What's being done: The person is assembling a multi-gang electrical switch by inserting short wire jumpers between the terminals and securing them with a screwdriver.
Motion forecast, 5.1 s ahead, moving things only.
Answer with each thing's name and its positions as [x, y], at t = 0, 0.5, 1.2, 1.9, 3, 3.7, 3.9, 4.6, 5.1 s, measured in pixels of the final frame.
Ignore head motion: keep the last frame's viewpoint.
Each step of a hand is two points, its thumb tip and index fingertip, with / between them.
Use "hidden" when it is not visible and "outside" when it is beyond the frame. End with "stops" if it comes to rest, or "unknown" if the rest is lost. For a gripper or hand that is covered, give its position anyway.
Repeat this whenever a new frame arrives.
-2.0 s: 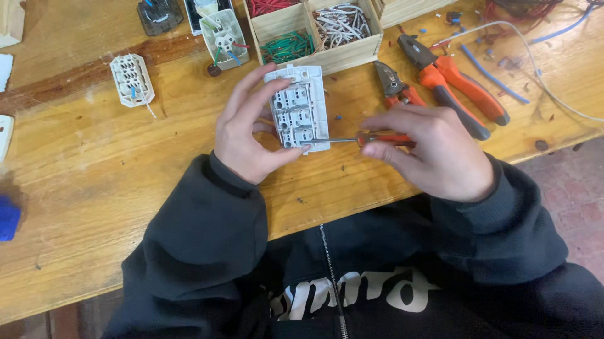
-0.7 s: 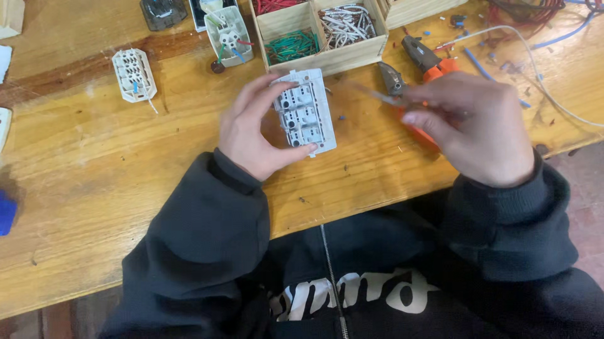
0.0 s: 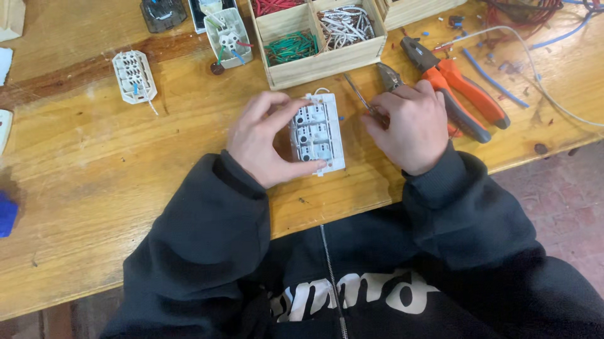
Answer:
white multi-gang switch: [317, 134] [322, 159] stops
curved white jumper wire: hidden hidden [329, 133] [325, 139] [326, 139] [328, 133] [340, 107] [318, 93] [320, 91]
left hand: [323, 164]/[304, 104] [329, 184]/[321, 123] [330, 178]/[325, 120] [319, 148]/[323, 139] [323, 150]/[323, 140] [320, 147]/[322, 138] [303, 127]/[307, 121] [298, 131]/[295, 123] [300, 130]/[296, 122]
right hand: [367, 117]/[381, 116] [327, 155]/[316, 156] [332, 143]/[327, 136] [337, 138]/[329, 137] [338, 137]/[330, 137] [342, 134]/[335, 132] [353, 111]/[349, 108] [332, 90]/[332, 89] [332, 85]/[330, 85]

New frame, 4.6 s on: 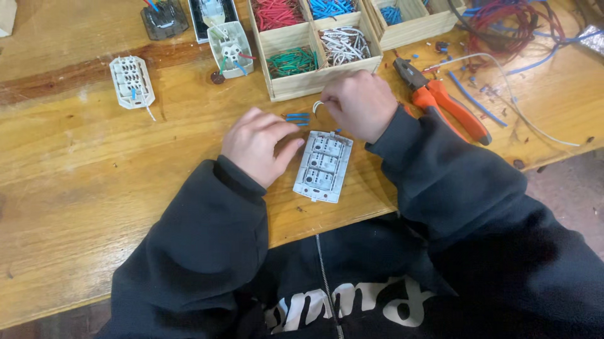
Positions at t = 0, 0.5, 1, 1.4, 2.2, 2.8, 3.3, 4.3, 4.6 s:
left hand: [299, 140]/[296, 132] [302, 139]/[297, 132] [302, 139]/[297, 131] [301, 140]/[297, 132] [301, 140]/[298, 132] [301, 140]/[296, 131] [300, 138]/[295, 129] [298, 126]/[292, 111] [298, 126]/[292, 111]
right hand: [331, 103]/[331, 101] [332, 98]/[330, 98] [324, 101]/[320, 102] [326, 107]/[318, 108] [327, 104]/[321, 102] [320, 104]/[318, 104] [325, 105]/[323, 105] [356, 57]/[355, 56] [367, 44]/[367, 47]

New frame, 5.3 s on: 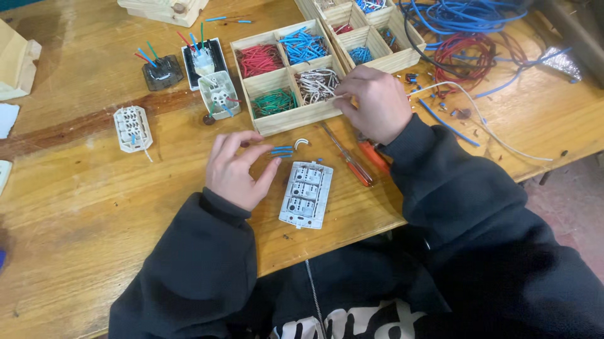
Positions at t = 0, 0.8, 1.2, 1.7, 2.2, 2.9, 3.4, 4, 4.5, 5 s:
blue wire piece: hidden hidden hidden hidden hidden [295, 17] [287, 58] [298, 113] [307, 138] [323, 137]
orange and grey combination pliers: [406, 119] [406, 119] [406, 119] [406, 119] [406, 119] [406, 119] [406, 119] [406, 119] [409, 121] [446, 99]
left hand: [277, 158]/[270, 150] [261, 146]/[252, 130] [262, 144]/[253, 129] [265, 134]/[257, 119] [290, 110]/[278, 92] [279, 82]/[271, 69] [290, 82]/[290, 80] [314, 112]/[310, 104] [319, 143]/[322, 124] [319, 146]/[321, 127]
right hand: [337, 99]/[336, 94] [337, 102]/[335, 96] [332, 103]/[332, 99] [336, 100]/[337, 97] [314, 48]/[317, 46] [301, 29]/[294, 18] [291, 68]/[284, 53] [381, 147]/[386, 131] [405, 143]/[423, 120] [443, 114]/[430, 94]

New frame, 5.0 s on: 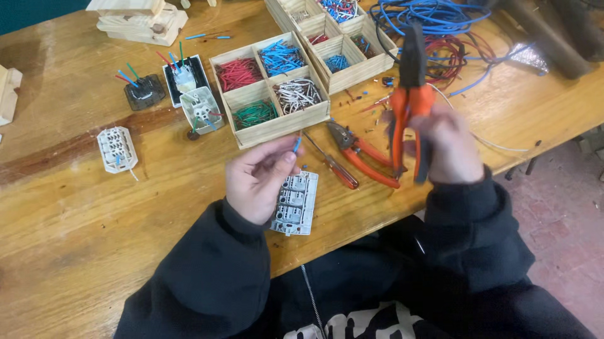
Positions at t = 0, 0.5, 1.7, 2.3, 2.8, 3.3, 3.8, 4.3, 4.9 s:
blue wire piece: [296, 146] [311, 171] [317, 168] [321, 178] [325, 188] [310, 173] [309, 164] [316, 176] [306, 176]
orange and grey combination pliers: [412, 102] [356, 167] [339, 172] [344, 169] [338, 170] [327, 156] [323, 153] [333, 162] [323, 157]
left hand: [293, 156]/[293, 137] [312, 175]/[310, 162] [308, 170]/[310, 171] [311, 177]/[315, 176] [312, 187]/[325, 184] [299, 172]/[307, 172] [294, 172]/[299, 168] [300, 176]/[310, 175] [302, 180]/[304, 173]
right hand: [410, 116]/[398, 98] [339, 189]/[337, 172] [356, 170]/[343, 137] [333, 157]/[336, 140] [317, 140]/[320, 138] [318, 141]/[314, 130] [322, 131]/[314, 124] [322, 140]/[328, 140] [322, 130]/[314, 121]

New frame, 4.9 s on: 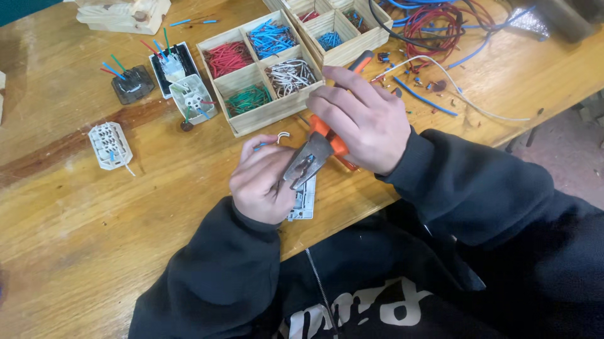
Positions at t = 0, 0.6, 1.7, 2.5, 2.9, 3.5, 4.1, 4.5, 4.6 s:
blue wire piece: [308, 160] [302, 179] hidden hidden [300, 153] [299, 143] [295, 140] stops
orange and grey combination pliers: hidden hidden hidden [343, 136] [342, 119] [389, 86] [380, 93] [379, 95] [387, 97]
left hand: [303, 165]/[304, 158] [293, 159]/[306, 155] [299, 162]/[303, 164] [299, 162]/[309, 161] [298, 155]/[304, 152] [296, 147]/[298, 143] [292, 142]/[298, 140] stops
right hand: [321, 111]/[312, 102] [311, 109]/[310, 101] [307, 115]/[314, 103] [315, 131]/[323, 124] [318, 131]/[325, 118] [357, 100]/[390, 89] [369, 114]/[374, 92] [364, 115]/[372, 97] [352, 129]/[369, 104]

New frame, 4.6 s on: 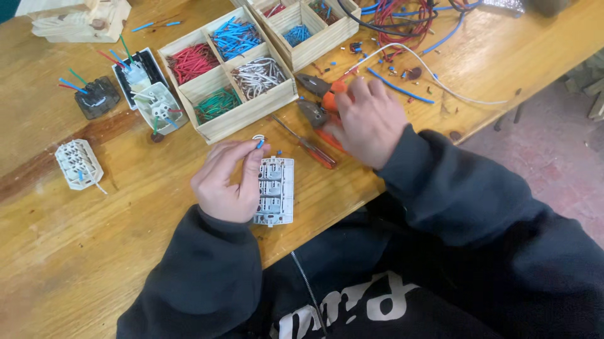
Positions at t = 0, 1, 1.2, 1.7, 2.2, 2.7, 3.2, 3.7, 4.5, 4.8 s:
blue wire piece: [261, 144] [235, 149] [236, 149] [230, 147] [244, 141] [290, 175] [291, 186] [252, 148] [243, 126] [243, 135]
orange and grey combination pliers: [332, 96] [332, 96] [332, 96] [332, 96] [332, 96] [332, 96] [332, 96] [332, 96] [335, 95] [346, 82]
orange-handled wire cutters: [324, 124] [322, 110] [312, 113] [322, 137] [361, 102] [337, 123] [326, 133] [324, 127] [332, 130] [332, 130]
left hand: [256, 146]/[261, 144] [222, 137]/[229, 131] [226, 139]/[231, 132] [221, 140]/[221, 136] [240, 148]/[249, 145] [302, 175]/[301, 165] [306, 183]/[307, 180] [259, 146]/[260, 142] [241, 139]/[249, 118] [241, 145]/[253, 127]
right hand: [327, 126]/[341, 98] [330, 143]/[332, 94] [320, 148]/[317, 97] [320, 152]/[320, 107] [352, 96]/[338, 94] [336, 108]/[320, 110] [323, 116]/[301, 124] [318, 145]/[329, 114] [352, 122]/[356, 89] [364, 108]/[366, 74]

